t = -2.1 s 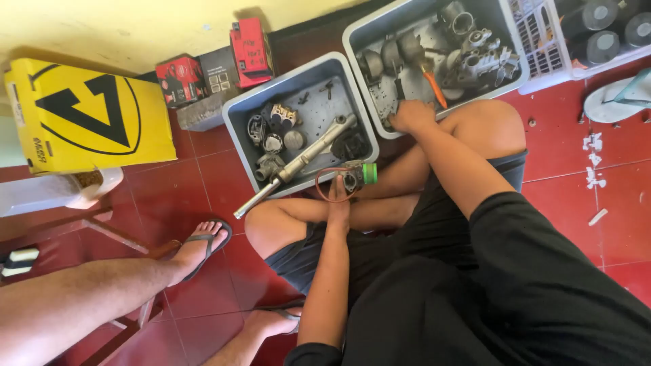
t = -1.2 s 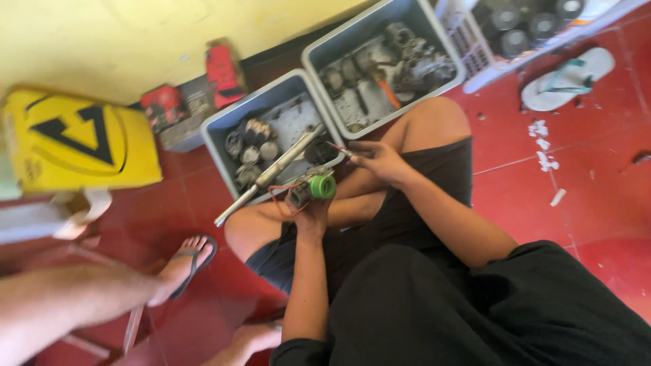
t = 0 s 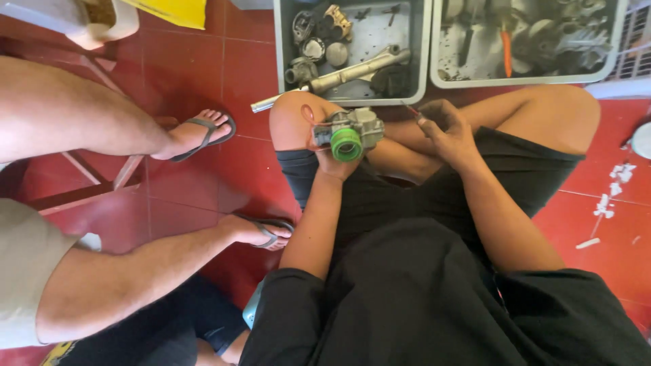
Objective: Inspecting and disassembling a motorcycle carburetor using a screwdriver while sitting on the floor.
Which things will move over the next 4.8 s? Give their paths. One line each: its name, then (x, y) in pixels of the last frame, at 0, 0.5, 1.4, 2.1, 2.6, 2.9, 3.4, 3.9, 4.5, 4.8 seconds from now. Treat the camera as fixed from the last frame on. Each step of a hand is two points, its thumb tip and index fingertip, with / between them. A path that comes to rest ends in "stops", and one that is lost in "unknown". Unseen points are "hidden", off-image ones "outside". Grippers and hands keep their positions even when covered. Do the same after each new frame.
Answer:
metal carburetor with green cap and red hose: (351, 133) (351, 106) (376, 105) (383, 107) (369, 106) stops
small screwdriver with red shaft: (420, 116) (415, 114) (411, 121) (415, 121) (417, 120) (404, 129) stops
left hand: (316, 119)/(340, 115) (334, 110)/(348, 112) (345, 100)/(370, 103) (362, 103)/(381, 102) (349, 98)/(362, 98) (345, 92)/(361, 97) (353, 95)/(364, 95) (353, 94)/(353, 92) (358, 90)/(349, 97) (359, 90)/(348, 97)
right hand: (420, 122)/(421, 109) (410, 121)/(410, 108) (392, 135)/(405, 104) (400, 122)/(403, 125) (405, 121)/(409, 110) (400, 132)/(399, 126) (399, 130)/(395, 127) stops

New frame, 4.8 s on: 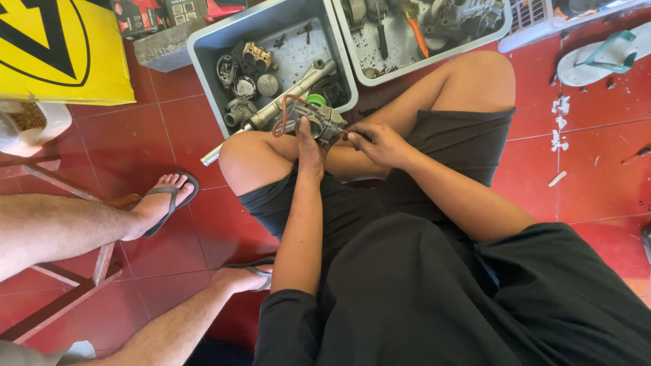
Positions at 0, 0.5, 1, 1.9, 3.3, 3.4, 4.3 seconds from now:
metal carburetor with green cap and red hose: (321, 119) (320, 121) (326, 122) (307, 122) (328, 106) (324, 106) (315, 116)
small screwdriver with red shaft: (356, 133) (354, 137) (350, 141) (373, 71) hidden hidden hidden
black-handled screwdriver with steel shaft: (382, 38) (382, 38) (382, 38) (382, 38) (379, 19) (377, 23) (373, 92)
left hand: (300, 109)/(295, 116) (302, 108)/(298, 116) (304, 114)/(322, 114) (282, 111)/(303, 112) (308, 92)/(322, 99) (306, 93)/(320, 100) (300, 110)/(312, 109)
right hand: (353, 135)/(347, 137) (346, 141)/(345, 136) (351, 135)/(349, 148) (363, 77)/(373, 74) (375, 35)/(378, 24) (373, 40)/(377, 29) (374, 106)/(367, 93)

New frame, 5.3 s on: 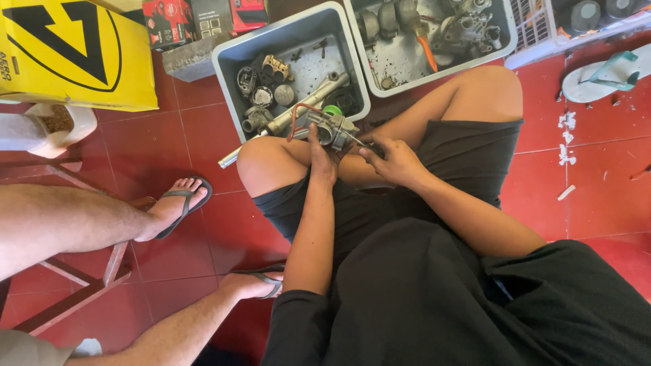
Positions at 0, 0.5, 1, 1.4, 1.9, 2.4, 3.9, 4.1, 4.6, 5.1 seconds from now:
metal carburetor with green cap and red hose: (333, 128) (332, 127) (332, 123) (335, 125) (332, 124) (332, 125) (336, 43) (343, 37) (337, 41) (323, 54)
black-handled screwdriver with steel shaft: (368, 146) (367, 145) (371, 143) (376, 135) (371, 139) (372, 141) (406, 99) (409, 103) (409, 101) (402, 105)
left hand: (311, 119)/(329, 117) (311, 119)/(330, 118) (318, 116)/(306, 118) (323, 116)/(309, 113) (311, 118)/(316, 117) (311, 119)/(327, 118) (312, 29)/(275, 23) (311, 39)/(327, 9) (319, 17)/(276, 23) (292, 48)/(283, 33)
right hand: (366, 152)/(363, 142) (362, 152)/(360, 141) (365, 145)/(365, 147) (366, 139)/(366, 134) (366, 145)/(366, 135) (367, 143)/(367, 136) (396, 108)/(398, 91) (394, 112)/(401, 95) (396, 107)/(399, 96) (388, 108)/(393, 97)

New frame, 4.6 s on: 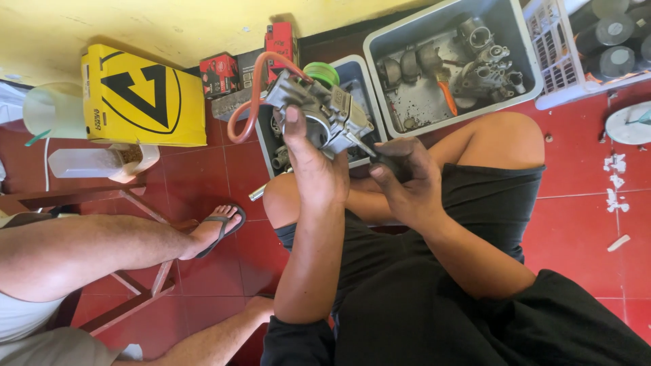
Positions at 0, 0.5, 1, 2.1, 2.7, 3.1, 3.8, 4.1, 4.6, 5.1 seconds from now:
metal carburetor with green cap and red hose: (319, 110) (315, 116) (310, 122) (317, 122) (319, 118) (319, 119) (315, 121) stops
black-handled screwdriver with steel shaft: (382, 160) (375, 163) (369, 163) (369, 166) (374, 163) (378, 158) (376, 162) (375, 159) (373, 163) (378, 165)
left hand: (292, 100)/(276, 94) (281, 117)/(285, 98) (274, 122)/(279, 106) (294, 127)/(288, 100) (294, 119)/(291, 96) (296, 123)/(289, 100) (291, 126)/(302, 101) (289, 117)/(288, 106) (295, 116)/(277, 105) (291, 113)/(274, 108)
right hand: (372, 164)/(375, 154) (364, 165)/(369, 155) (357, 167)/(360, 157) (370, 162)/(358, 173) (358, 164)/(357, 160) (365, 162)/(371, 151) (359, 165)/(371, 154) (357, 164)/(375, 152) (360, 170)/(366, 157) (371, 167)/(366, 158)

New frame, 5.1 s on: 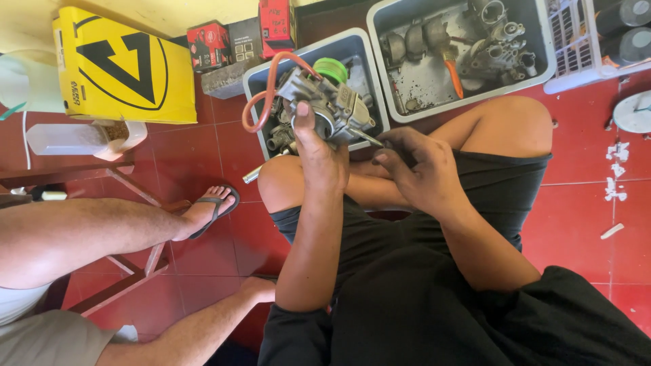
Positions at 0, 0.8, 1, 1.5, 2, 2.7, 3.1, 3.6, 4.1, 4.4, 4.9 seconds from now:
metal carburetor with green cap and red hose: (324, 103) (323, 114) (317, 121) (316, 126) (316, 120) (320, 125) (316, 128) (314, 127) (320, 127) (315, 124) (317, 124)
black-handled screwdriver with steel shaft: (390, 148) (384, 155) (381, 162) (378, 176) (385, 170) (379, 176) (380, 176) (381, 175) (376, 178) (380, 167) (377, 173)
left hand: (298, 90)/(278, 83) (291, 131)/(289, 93) (350, 158)/(313, 114) (349, 154)/(292, 117) (341, 156)/(275, 111) (344, 165)/(275, 115) (336, 176)/(279, 122) (340, 174)/(273, 118) (342, 171)/(280, 123) (341, 167)/(263, 118) (352, 154)/(277, 118)
right hand: (381, 151)/(377, 141) (381, 155)/(377, 149) (381, 162)/(375, 157) (379, 179)/(361, 176) (368, 174)/(384, 152) (367, 180)/(368, 193) (369, 183)/(359, 172) (365, 179)/(369, 171) (383, 167)/(371, 209) (359, 173)/(368, 159) (368, 173)/(360, 187)

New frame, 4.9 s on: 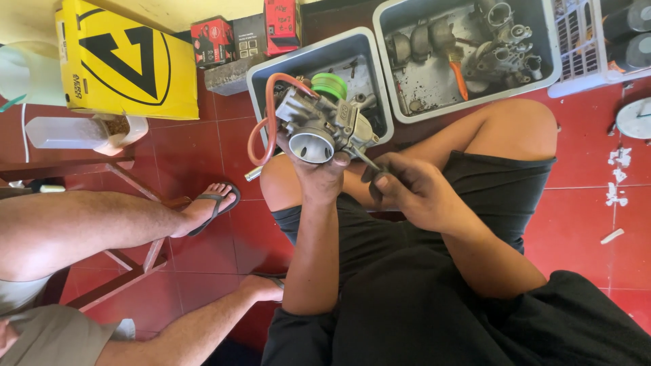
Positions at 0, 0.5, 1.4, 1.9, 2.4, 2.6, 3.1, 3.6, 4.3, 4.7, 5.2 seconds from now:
metal carburetor with green cap and red hose: (321, 122) (324, 121) (327, 125) (325, 124) (344, 135) (338, 140) (336, 135) (330, 127) (325, 126) (332, 127) (334, 133)
black-handled screwdriver with steel shaft: (381, 172) (385, 170) (376, 181) (380, 170) (390, 185) (398, 184) (377, 188) (389, 169) (387, 174) (394, 175) (389, 179)
left hand: (356, 153)/(282, 115) (352, 157)/(298, 114) (349, 162)/(298, 117) (345, 166)/(286, 110) (370, 179)/(301, 107) (376, 191)/(300, 117) (354, 182)/(292, 119) (361, 161)/(305, 117) (361, 154)/(298, 115) (357, 170)/(283, 116) (364, 178)/(295, 120)
right hand: (372, 172)/(364, 186) (368, 181)/(366, 159) (379, 166)/(358, 209) (369, 173)/(374, 164) (406, 185)/(393, 222) (377, 192)/(385, 181) (387, 191)/(372, 206) (372, 176)/(385, 155) (374, 175)/(378, 160) (384, 177)/(383, 163) (385, 180)/(379, 174)

